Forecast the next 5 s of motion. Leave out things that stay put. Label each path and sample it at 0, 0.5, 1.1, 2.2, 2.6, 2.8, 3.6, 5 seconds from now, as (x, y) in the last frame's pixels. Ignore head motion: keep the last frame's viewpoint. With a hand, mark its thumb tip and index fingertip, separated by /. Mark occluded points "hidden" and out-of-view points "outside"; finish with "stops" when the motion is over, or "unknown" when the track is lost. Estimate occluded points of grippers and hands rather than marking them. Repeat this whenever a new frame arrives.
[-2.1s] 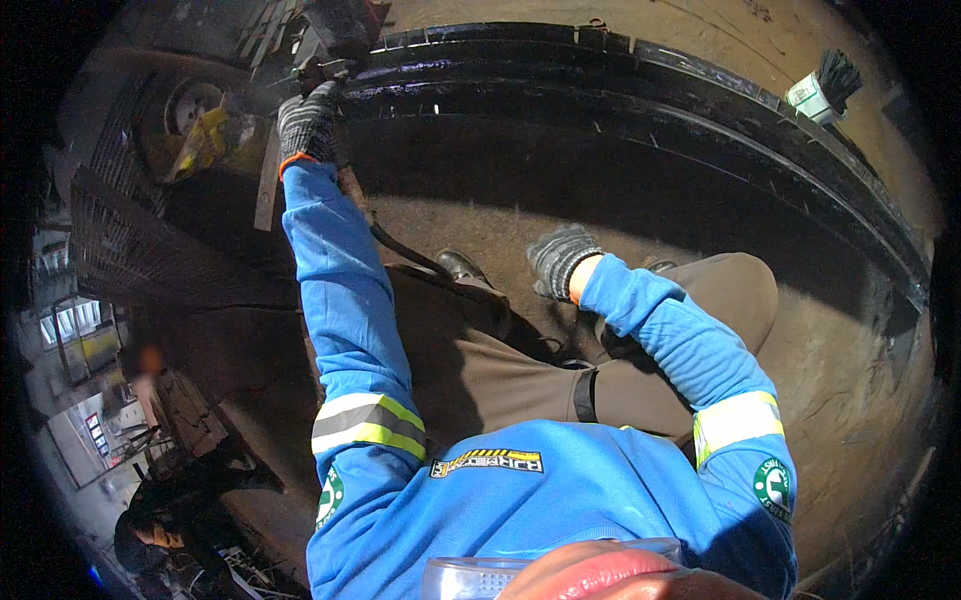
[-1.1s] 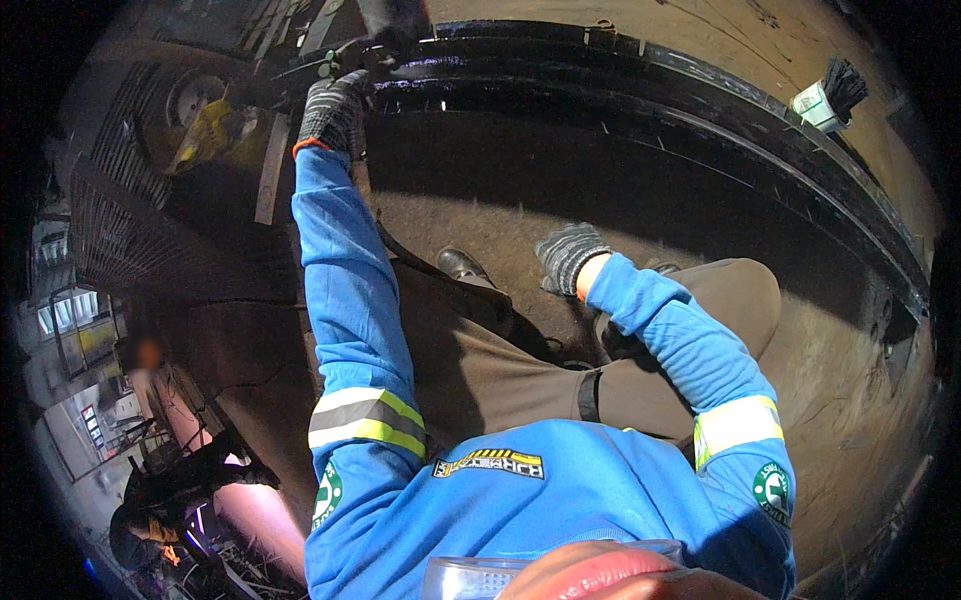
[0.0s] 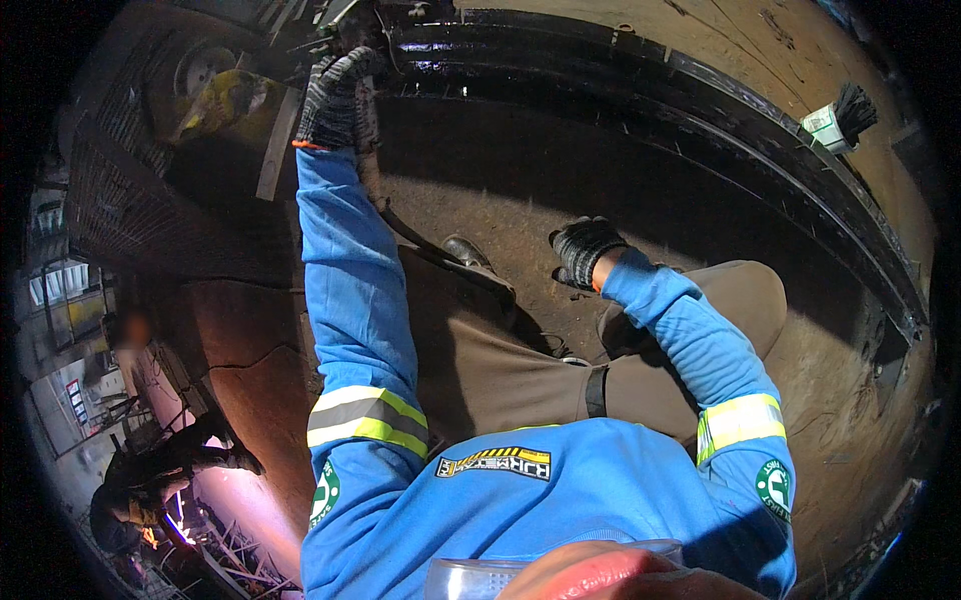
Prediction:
paint spray gun with cup: (360, 27) (342, 32) (352, 9) (549, 2) (545, 6) outside (558, 25) outside
rubber air hose: (417, 240) (430, 223) (426, 221) (452, 233) (440, 237) (436, 230) (441, 258) (409, 203)
left hand: (355, 56)/(368, 52) (345, 61)/(344, 64) (357, 29)/(354, 38) (500, 33)/(525, 12) (493, 31)/(512, 21) (428, 45)/(442, 28) (488, 69)/(520, 51) (355, 25)/(356, 24)
right hand: (560, 274)/(566, 245) (552, 277)/(555, 249) (535, 285)/(539, 260) (520, 285)/(525, 271) (506, 283)/(507, 268) (508, 282)/(506, 264) (533, 266)/(535, 240) (536, 255)/(538, 233)

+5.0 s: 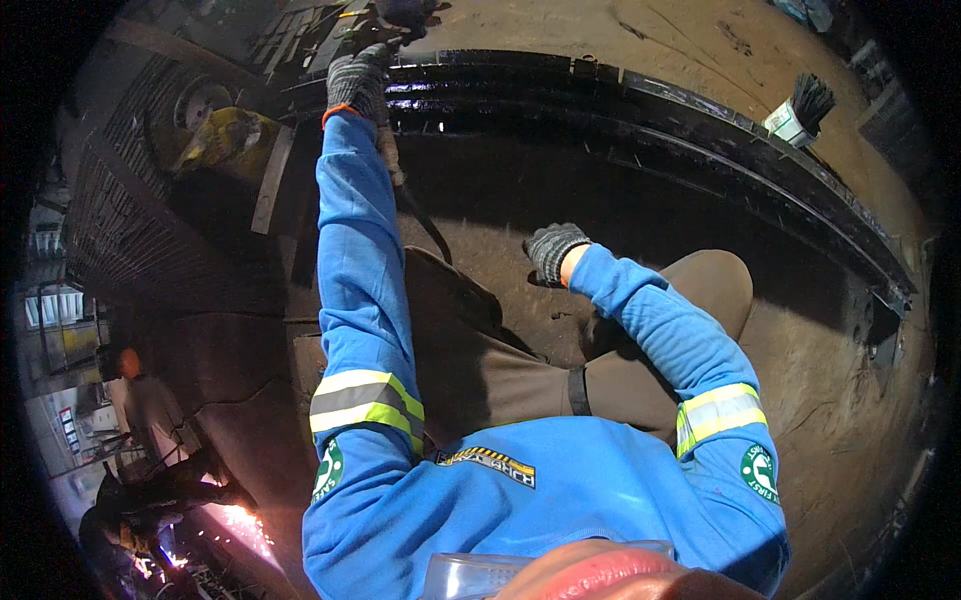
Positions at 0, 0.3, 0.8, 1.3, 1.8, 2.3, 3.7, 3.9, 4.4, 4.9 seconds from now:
paint spray gun with cup: (383, 30) (390, 19) (367, 38) (396, 34) (557, 31) (523, 62) (441, 32) (449, 41) (387, 81) (243, 152)
rubber air hose: (426, 225) (425, 234) (423, 230) (437, 229) (459, 237) (448, 261) (453, 246) (464, 256) (462, 260) (372, 229)
left hand: (388, 64)/(388, 63) (396, 55)/(404, 42) (370, 63)/(374, 57) (396, 66)/(390, 52) (508, 62)/(526, 52) (476, 92)/(494, 83) (413, 70)/(422, 64) (454, 72)/(442, 71) (416, 132)/(384, 127) (278, 172)/(267, 177)
right hand: (541, 272)/(543, 254) (540, 279)/(538, 257) (539, 283)/(539, 262) (542, 278)/(538, 265) (541, 282)/(544, 258) (541, 271)/(540, 244) (491, 245)/(481, 212) (448, 221)/(437, 189) (437, 168)/(414, 166) (318, 223)/(297, 190)

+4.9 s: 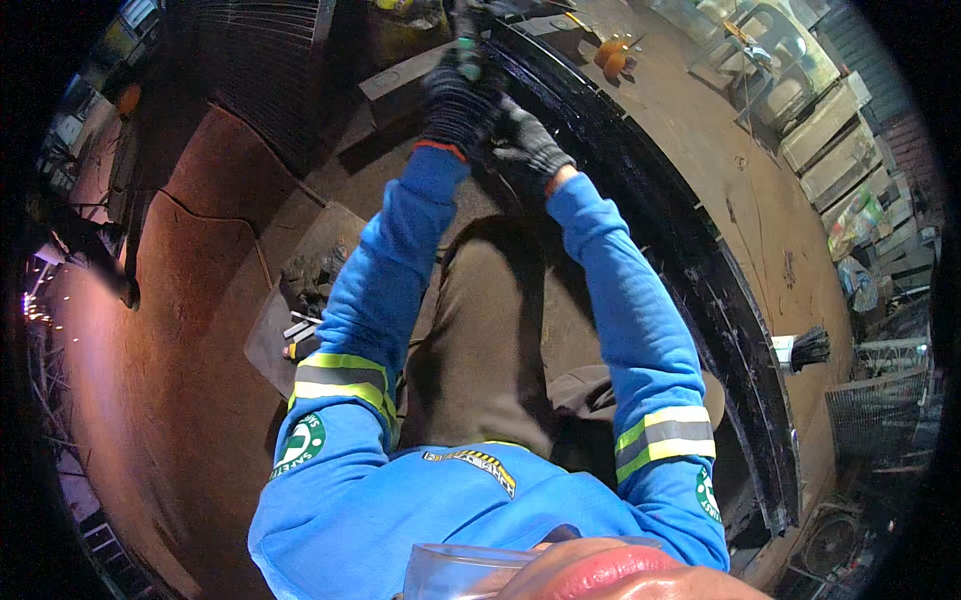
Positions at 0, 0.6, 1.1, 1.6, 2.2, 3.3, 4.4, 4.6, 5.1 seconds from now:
paint spray gun with cup: (470, 33) (331, 104) (315, 150) (306, 69) (309, 122) (317, 167) (412, 123) (414, 121) (391, 114)
rubber air hose: (503, 192) (435, 221) (429, 262) (466, 191) (476, 193) (472, 216) (481, 205) (483, 206) (486, 218)
left hand: (479, 78)/(461, 70) (367, 135)/(349, 135) (346, 172)/(327, 171) (330, 94)/(325, 96) (336, 132)/(334, 140) (345, 178)/(341, 182) (427, 141)/(420, 142) (426, 141)/(417, 141) (406, 135)/(403, 136)
right hand: (467, 146)/(469, 104) (567, 291)/(568, 261) (568, 277)/(566, 247) (624, 224)/(624, 202) (559, 190)/(554, 173) (478, 242)/(482, 216) (478, 214)/(486, 199) (479, 215)/(486, 202) (458, 185)/(460, 173)

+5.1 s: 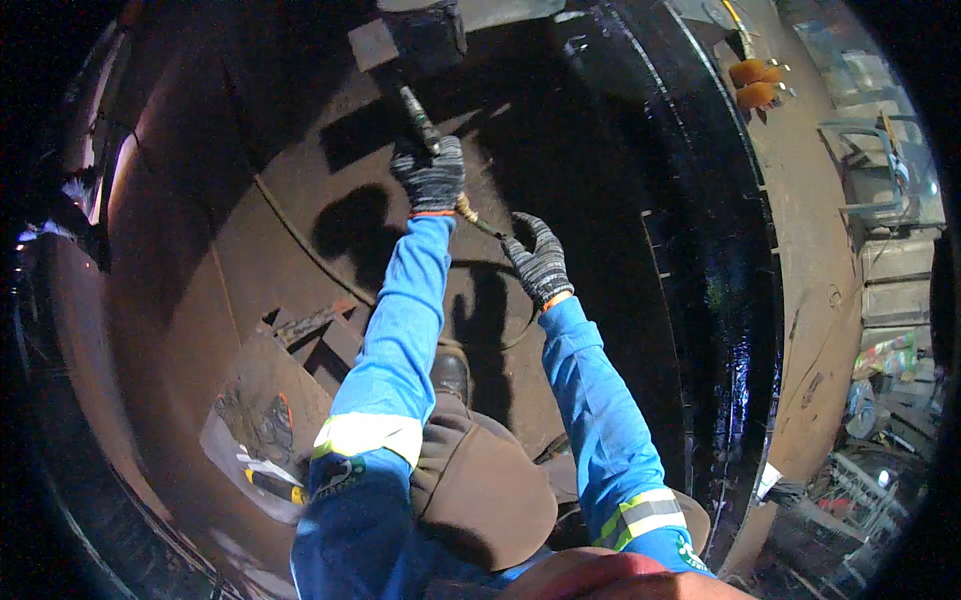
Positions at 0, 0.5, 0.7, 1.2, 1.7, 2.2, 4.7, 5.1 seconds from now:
paint spray gun with cup: (420, 93) outside outside outside (499, 12) (490, 16) hidden hidden
rubber air hose: (526, 327) (525, 244) (489, 217) (499, 240) (508, 255) (505, 260) hidden hidden
left hand: (439, 138)/(433, 139) outside outside (468, 35)/(454, 26) (494, 61)/(480, 35) (497, 66)/(474, 58) unknown
right hand: (503, 243)/(511, 218) (545, 230)/(553, 199) (603, 264)/(611, 231) (648, 385)/(663, 363) (617, 398)/(630, 379) (603, 395)/(617, 374) unknown

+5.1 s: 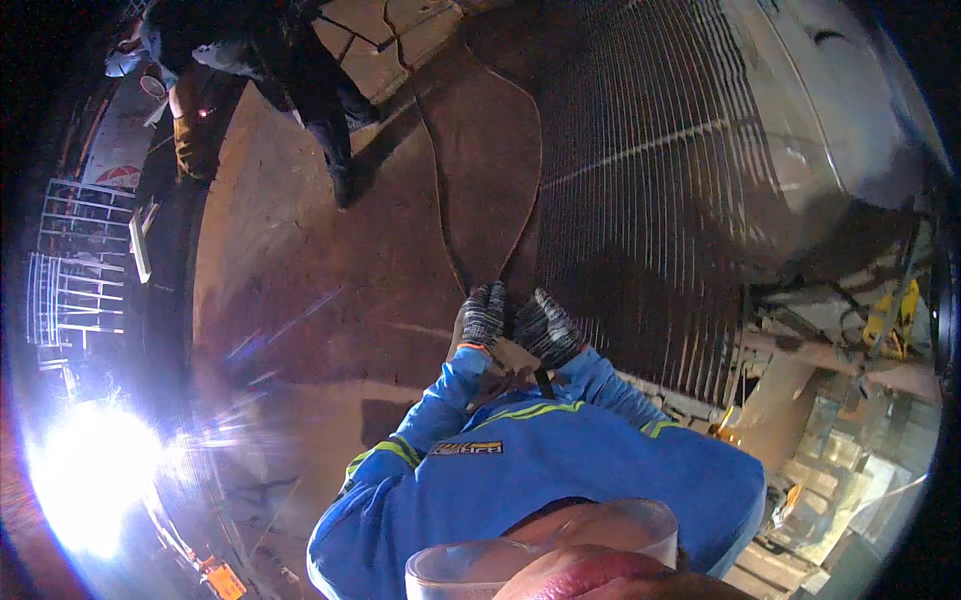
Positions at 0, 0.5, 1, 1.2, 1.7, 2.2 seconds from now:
left hand: (491, 294)/(494, 289) (455, 103)/(453, 111) outside outside outside outside
right hand: (505, 324)/(496, 302) (470, 102)/(456, 98) outside outside outside outside

